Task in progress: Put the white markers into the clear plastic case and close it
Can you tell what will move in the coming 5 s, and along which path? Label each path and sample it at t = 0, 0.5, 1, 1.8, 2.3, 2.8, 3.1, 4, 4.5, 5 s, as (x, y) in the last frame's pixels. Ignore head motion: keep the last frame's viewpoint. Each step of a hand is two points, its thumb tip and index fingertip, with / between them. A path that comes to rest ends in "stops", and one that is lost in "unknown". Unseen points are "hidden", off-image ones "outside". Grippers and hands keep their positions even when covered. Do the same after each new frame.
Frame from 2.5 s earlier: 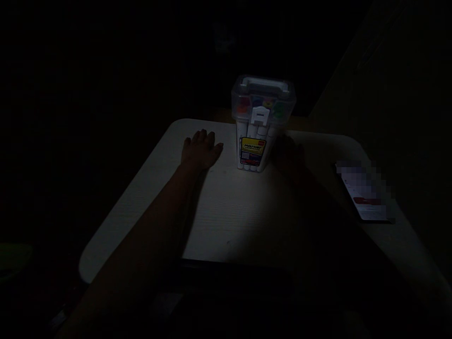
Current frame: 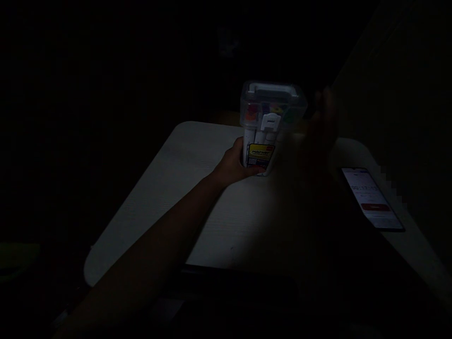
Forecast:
clear plastic marker case: (266, 135) (265, 134) (264, 135) (265, 136) (272, 147) (268, 146) (262, 143) (248, 139) (239, 151) (239, 151)
left hand: (266, 172)/(253, 143) (266, 171)/(252, 142) (264, 170)/(251, 141) (265, 173)/(254, 145) (268, 182)/(264, 151) (267, 180)/(261, 149) (265, 175)/(257, 145) (228, 135)/(229, 131) (210, 138)/(216, 136) (211, 137)/(216, 135)
right hand: (321, 111)/(324, 82) (269, 135)/(261, 113) (267, 116)/(258, 115) (285, 125)/(298, 73) (321, 68)/(309, 55) (294, 105)/(289, 111) (270, 110)/(251, 106) (280, 134)/(268, 118) (266, 144)/(264, 144) (267, 148)/(261, 145)

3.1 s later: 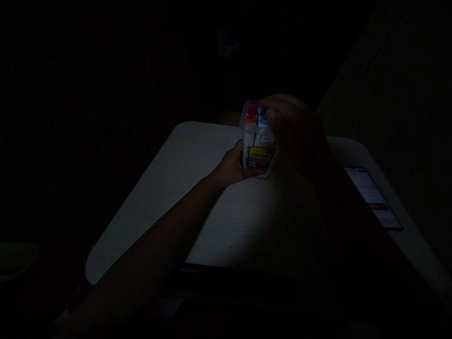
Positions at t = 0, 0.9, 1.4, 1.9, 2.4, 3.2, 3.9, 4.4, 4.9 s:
clear plastic marker case: (262, 143) (248, 140) (239, 151) stops
white marker with dark red ends: hidden hidden hidden hidden hidden (244, 143) (244, 144) (262, 149) (298, 143)
left hand: (265, 175)/(256, 146) (228, 136)/(229, 132) (210, 138)/(216, 136) (210, 138)/(216, 136) (211, 137)/(217, 135) (211, 135)/(217, 135) stops
right hand: (269, 111)/(250, 107) (279, 135)/(268, 119) (266, 145)/(263, 144) (266, 148)/(260, 146) (267, 150)/(258, 144) (275, 148)/(266, 145) (270, 154)/(263, 144) (274, 156)/(269, 143) (295, 152)/(296, 141)

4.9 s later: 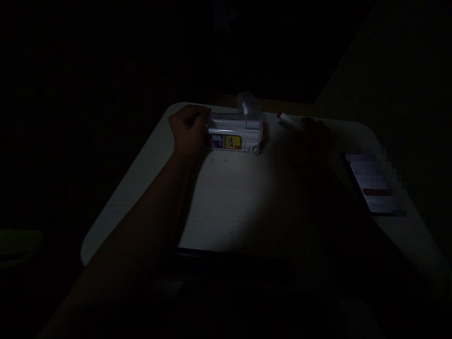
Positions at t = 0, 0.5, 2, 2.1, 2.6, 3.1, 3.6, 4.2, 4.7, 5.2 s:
white marker with dark red ends: (299, 125) (303, 135) (317, 138) stops
white marker with pink ends: hidden hidden (243, 121) (249, 123) (269, 128) (292, 124) (286, 138) (304, 137) (312, 139) (312, 139)
right hand: (296, 135)/(297, 123) (297, 135)/(307, 121) (271, 134)/(262, 117) (274, 134)/(268, 116) (275, 134)/(278, 119) (288, 130)/(292, 128) (282, 139)/(280, 125) (297, 134)/(292, 126) (266, 129)/(257, 121) (265, 132)/(259, 127)

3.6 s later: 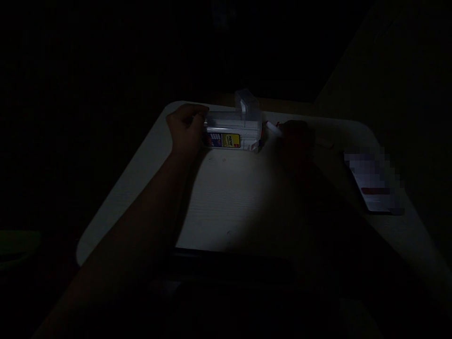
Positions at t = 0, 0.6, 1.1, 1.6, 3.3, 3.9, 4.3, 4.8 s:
white marker with pink ends: (284, 137) (303, 136) (310, 138) stops
white marker with dark blue ends: hidden hidden hidden hidden (285, 125) (290, 142) (297, 140) (307, 139)
right hand: (280, 138)/(278, 124) (296, 133)/(291, 125) (264, 128)/(255, 120) (263, 131)/(258, 126) (283, 131)/(289, 128) (276, 145)/(261, 130) (283, 137)/(277, 126) (261, 139)/(254, 132)

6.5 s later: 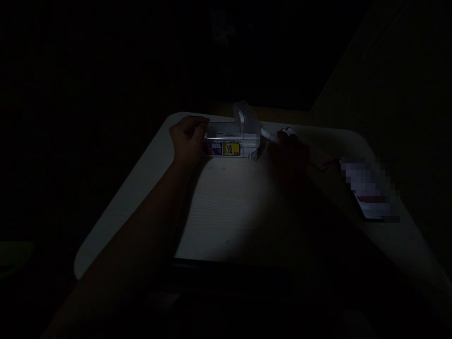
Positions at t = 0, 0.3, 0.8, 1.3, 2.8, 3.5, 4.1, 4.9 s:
white marker with orange ends: (278, 142) (280, 146) (293, 147) (297, 146) (303, 149) hidden hidden hidden
white marker with light blue ends: hidden hidden hidden hidden (238, 141) (264, 141) (283, 139) (286, 149)
right hand: (271, 145)/(277, 137) (280, 146)/(279, 142) (288, 145)/(285, 142) (292, 144)/(288, 142) (262, 148)/(254, 139) (274, 150)/(268, 129) (279, 141)/(283, 141) (283, 146)/(280, 140)

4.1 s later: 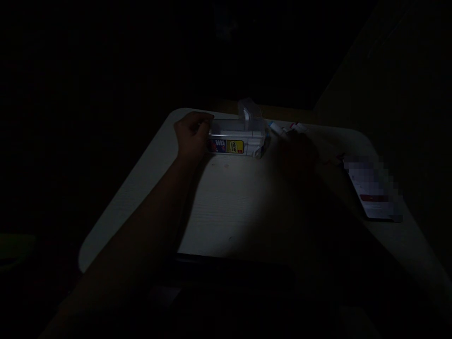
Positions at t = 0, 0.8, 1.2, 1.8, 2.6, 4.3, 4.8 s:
white marker with light blue ends: (286, 137) (289, 147) hidden hidden hidden hidden hidden
white marker with yellow ends: hidden hidden hidden (241, 141) (241, 142) (285, 147) hidden
right hand: (282, 139)/(286, 139) (286, 144)/(282, 138) (284, 142)/(277, 129) (265, 141)/(260, 138) (267, 144)/(259, 134) (284, 143)/(276, 135) (260, 145)/(253, 146)

